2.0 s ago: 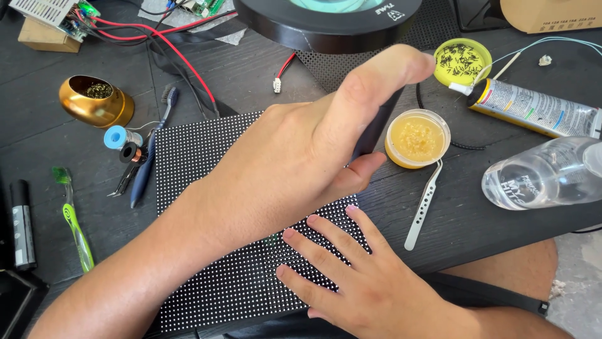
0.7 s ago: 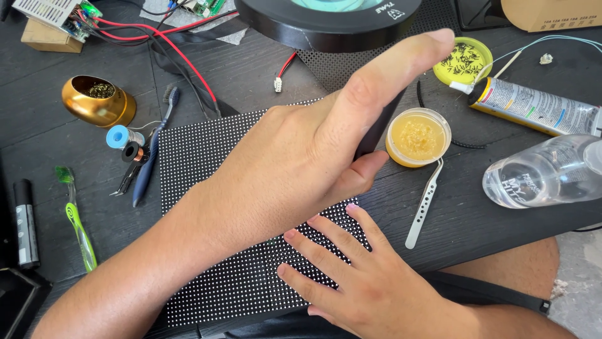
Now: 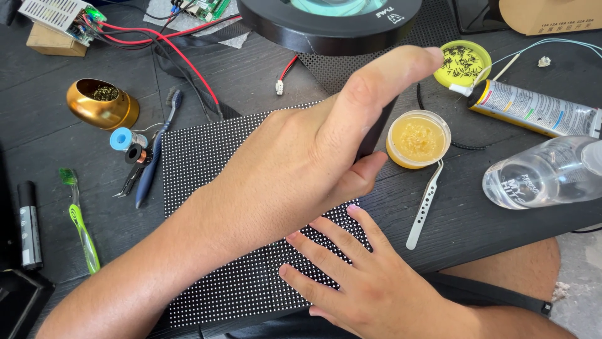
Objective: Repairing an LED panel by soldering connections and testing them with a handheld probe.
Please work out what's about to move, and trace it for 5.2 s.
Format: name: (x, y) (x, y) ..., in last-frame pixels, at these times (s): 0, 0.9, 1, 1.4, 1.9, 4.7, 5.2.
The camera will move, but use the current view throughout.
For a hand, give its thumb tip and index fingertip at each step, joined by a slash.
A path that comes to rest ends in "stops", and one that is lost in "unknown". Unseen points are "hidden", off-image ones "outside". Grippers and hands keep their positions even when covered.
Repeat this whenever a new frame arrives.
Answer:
dark gray pen-shaped probe: (378, 128) (376, 128) (376, 127) (366, 122) (346, 118) (324, 133) (320, 149)
left hand: (353, 163)/(419, 56) (356, 158)/(417, 56) (355, 159)/(418, 56) (358, 157)/(409, 41) (334, 159)/(375, 66) (332, 172)/(343, 102) (331, 174)/(352, 83)

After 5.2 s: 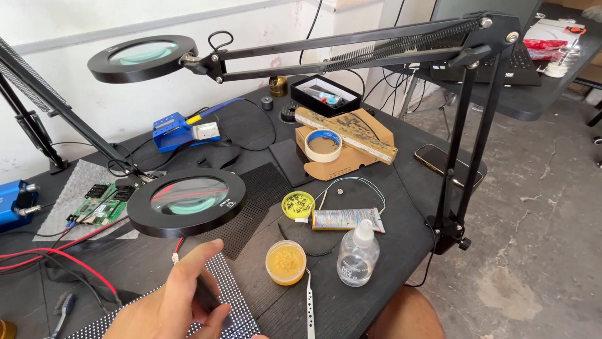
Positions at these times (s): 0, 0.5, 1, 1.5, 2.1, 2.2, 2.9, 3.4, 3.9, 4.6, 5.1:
dark gray pen-shaped probe: (206, 296) (207, 287) (198, 290) (200, 292) (181, 295) (182, 296) (182, 296) (185, 298) (187, 301) (178, 303) (170, 303)
left hand: (221, 312)/(216, 246) (221, 310)/(215, 251) (203, 310)/(205, 255) (205, 311)/(207, 258) (191, 319)/(187, 261) (187, 320)/(186, 267) (189, 321)/(185, 269) (188, 320)/(190, 272) (206, 333)/(190, 274) (208, 313)/(179, 272) (200, 317)/(175, 277)

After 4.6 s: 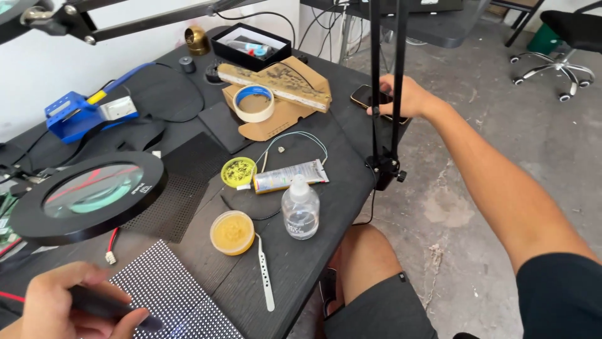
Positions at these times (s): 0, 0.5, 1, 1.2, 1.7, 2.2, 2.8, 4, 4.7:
dark gray pen-shaped probe: (105, 305) (101, 306) (103, 306) (104, 306) (106, 306) (121, 305) (101, 312) (77, 316) (34, 337)
left hand: (147, 305)/(98, 273) (142, 310)/(100, 278) (93, 263)/(65, 243) (91, 260)/(55, 233) (142, 308)/(96, 268) (142, 324)/(119, 273) (120, 333)/(98, 281) (84, 335)/(62, 290) outside/(14, 321)
right hand: (370, 111)/(373, 93) (375, 112)/(373, 85) (383, 109)/(380, 83) (382, 111)/(379, 83) (375, 113)/(372, 83) (397, 36)/(403, 33) outside outside/(145, 318) outside/(132, 326)

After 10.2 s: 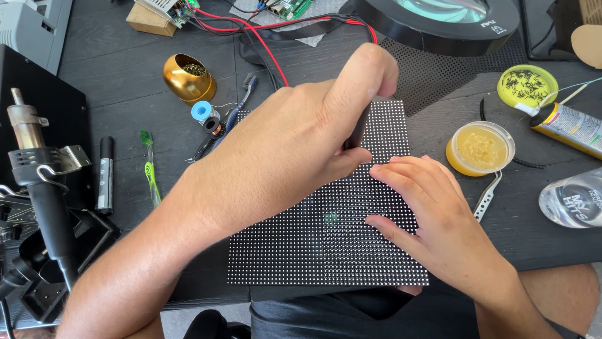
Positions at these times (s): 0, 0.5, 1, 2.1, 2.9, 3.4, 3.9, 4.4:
dark gray pen-shaped probe: (358, 129) (358, 127) (360, 132) (363, 126) (327, 130) (273, 113) (277, 127) (278, 132)
left hand: (344, 154)/(373, 99) (344, 153)/(373, 99) (349, 156)/(378, 103) (349, 153)/(382, 96) (358, 156)/(352, 109) (306, 128)/(302, 106) (310, 142)/(303, 123) (312, 146)/(304, 125)

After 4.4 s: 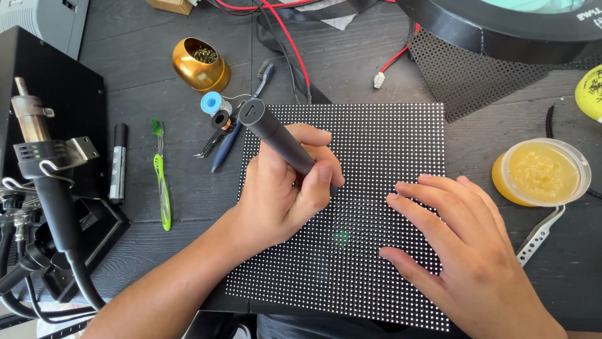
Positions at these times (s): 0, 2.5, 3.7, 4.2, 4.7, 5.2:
dark gray pen-shaped probe: (286, 147) (299, 133) (298, 139) (301, 141) (280, 111) (282, 108)
left hand: (326, 167)/(318, 140) (327, 161)/(330, 162) (325, 166)/(323, 165) (329, 170)/(324, 158) (314, 150)/(317, 126) (315, 144)/(316, 118)

